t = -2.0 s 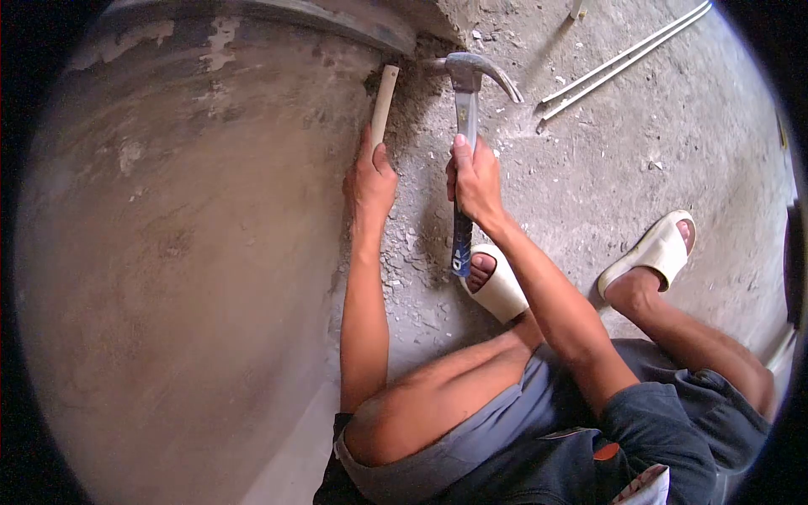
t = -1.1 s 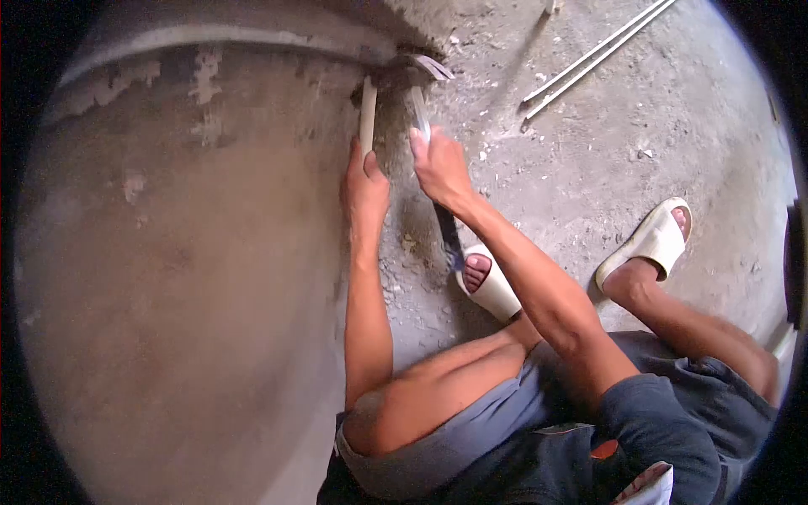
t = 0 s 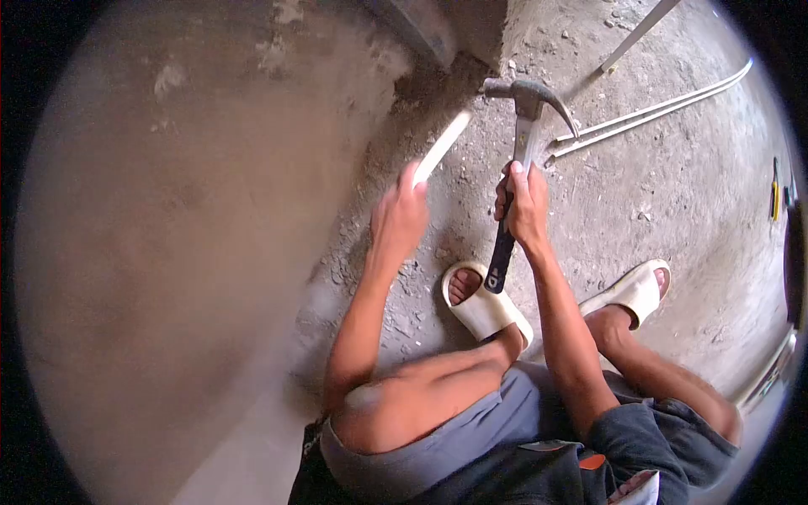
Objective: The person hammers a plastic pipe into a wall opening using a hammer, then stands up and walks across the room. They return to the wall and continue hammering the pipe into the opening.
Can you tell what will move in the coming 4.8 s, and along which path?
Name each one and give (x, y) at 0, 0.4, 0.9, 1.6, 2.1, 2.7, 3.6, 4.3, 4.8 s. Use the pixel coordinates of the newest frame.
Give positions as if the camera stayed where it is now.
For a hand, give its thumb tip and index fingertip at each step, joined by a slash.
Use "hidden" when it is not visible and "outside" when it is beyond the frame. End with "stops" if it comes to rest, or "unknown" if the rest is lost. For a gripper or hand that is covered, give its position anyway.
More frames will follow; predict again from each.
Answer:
claw hammer: (520, 160) (519, 168) (495, 161) (484, 162) (473, 167) (468, 164) (502, 148) (500, 194) (498, 185)
short white plastic pipe with nail: (437, 151) (397, 194) (423, 127) (425, 129) (421, 127) (415, 124) (426, 111) (412, 115) (431, 116)
left hand: (417, 185)/(409, 168) (385, 237)/(373, 220) (408, 158)/(404, 149) (411, 158)/(411, 154) (408, 158)/(407, 155) (407, 155)/(405, 150) (419, 145)/(417, 147) (405, 150)/(396, 141) (420, 157)/(406, 143)
right hand: (516, 163)/(506, 178) (515, 169)/(504, 181) (486, 170)/(484, 177) (473, 172)/(473, 178) (461, 169)/(468, 174) (464, 161)/(467, 174) (489, 154)/(491, 165) (486, 183)/(494, 178) (483, 185)/(481, 189)

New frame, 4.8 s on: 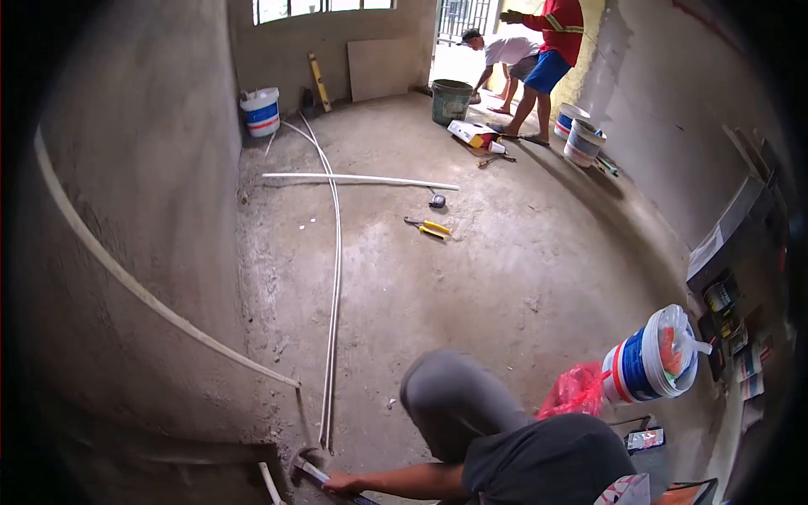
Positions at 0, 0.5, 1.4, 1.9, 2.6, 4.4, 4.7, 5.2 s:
claw hammer: (328, 481) hidden hidden (321, 427) (313, 430) (310, 425) (314, 425) (323, 444)
short white plastic pipe with nail: (270, 485) (276, 467) (292, 423) hidden hidden (277, 479) (277, 483) (268, 489)

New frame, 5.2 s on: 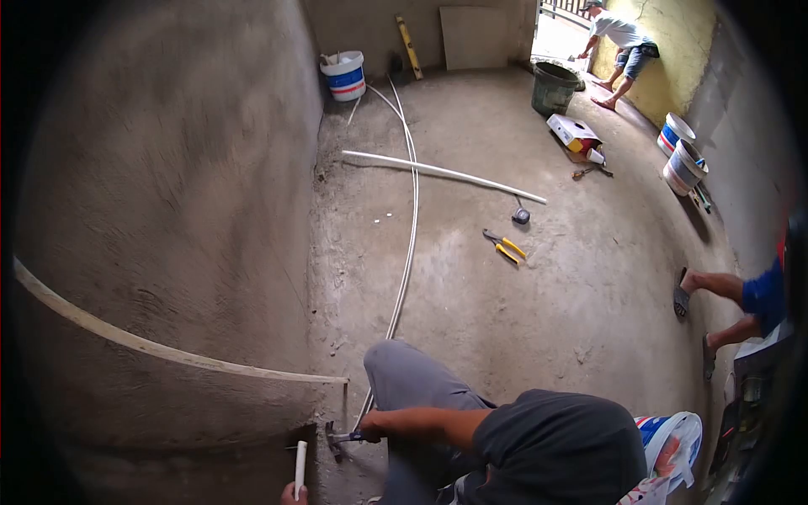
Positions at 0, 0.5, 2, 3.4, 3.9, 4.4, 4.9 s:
claw hammer: (355, 437) (357, 461) (366, 470) (333, 467) stops
short white plastic pipe with nail: (300, 470) (294, 468) (318, 464) (311, 469) (309, 460) (302, 458) (302, 456)
left hand: (301, 488)/(297, 487) (294, 490)/(288, 482) (324, 479)/(316, 474) (317, 480)/(309, 475) (315, 474)/(308, 470) (310, 472)/(304, 468) (309, 471)/(304, 467)
right hand: (373, 443)/(374, 437) (343, 465)/(346, 466) (360, 475)/(367, 474) (330, 470)/(337, 470) (338, 466)/(343, 468) (331, 465)/(336, 465) (329, 466)/(335, 468)

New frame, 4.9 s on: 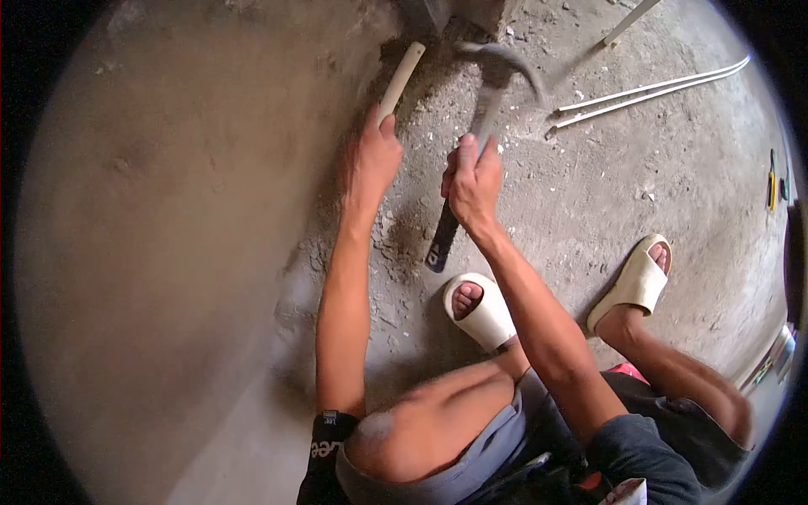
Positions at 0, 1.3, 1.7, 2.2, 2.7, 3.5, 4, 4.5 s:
claw hammer: (478, 139) (500, 132) (492, 126) (454, 149) (501, 161) (526, 175) (543, 164) (531, 128)
short white plastic pipe with nail: (398, 83) (413, 107) (410, 85) (405, 94) (427, 95) (420, 78) (410, 146) (415, 95)
left hand: (388, 120)/(379, 107) (399, 142)/(389, 136) (399, 116)/(390, 114) (401, 132)/(403, 118) (397, 134)/(385, 132) (401, 112)/(388, 101) (393, 190)/(382, 174) (406, 132)/(396, 121)
right hand: (460, 136)/(460, 148) (490, 132)/(488, 147) (472, 132)/(473, 145) (450, 140)/(456, 136) (494, 145)/(487, 165) (513, 161)/(516, 183) (532, 158)/(531, 176) (521, 126)/(517, 139)

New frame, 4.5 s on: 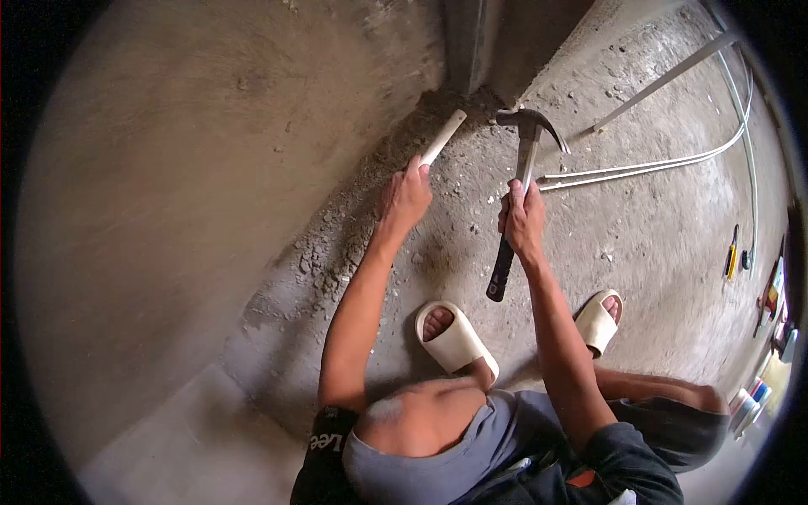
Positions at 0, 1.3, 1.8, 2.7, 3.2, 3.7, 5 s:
claw hammer: (521, 184) (482, 188) (504, 182) (498, 174) (502, 170) (504, 169) (497, 168)
short white plastic pipe with nail: (441, 140) (436, 141) (440, 144) (443, 132) (450, 128) (452, 124) (443, 127)
left hand: (426, 166)/(418, 157) (418, 166)/(414, 161) (428, 166)/(417, 156) (432, 155)/(427, 152) (437, 152)/(433, 150) (443, 149)/(438, 150) (429, 149)/(425, 149)
right hand: (515, 181)/(509, 191) (468, 182)/(465, 194) (496, 176)/(492, 189) (488, 170)/(477, 183) (492, 166)/(490, 180) (495, 160)/(492, 176) (487, 165)/(484, 177)

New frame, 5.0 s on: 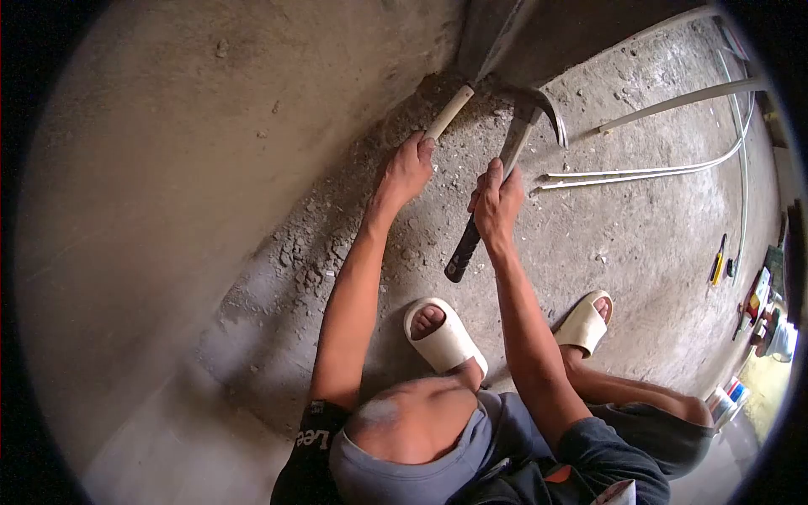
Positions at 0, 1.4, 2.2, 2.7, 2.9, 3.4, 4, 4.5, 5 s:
claw hammer: (505, 164) (493, 177) (442, 175) (466, 185) (466, 173) (477, 175) (479, 156) (495, 179) (483, 169)
short white plastic pipe with nail: (447, 115) (440, 120) (415, 116) (423, 110) (425, 109) (437, 122) (430, 105) (453, 120) (446, 110)
left hand: (432, 137)/(424, 137) (423, 139)/(407, 137) (402, 132)/(393, 120) (401, 130)/(392, 118) (405, 127)/(395, 118) (426, 144)/(412, 139) (420, 129)/(407, 130) (440, 141)/(430, 141) (432, 132)/(418, 129)
right hand: (495, 161)/(489, 173) (489, 172)/(480, 186) (432, 173)/(422, 182) (452, 171)/(438, 177) (455, 163)/(445, 174) (475, 170)/(461, 180) (470, 150)/(465, 159) (496, 171)/(480, 185) (474, 157)/(464, 167)

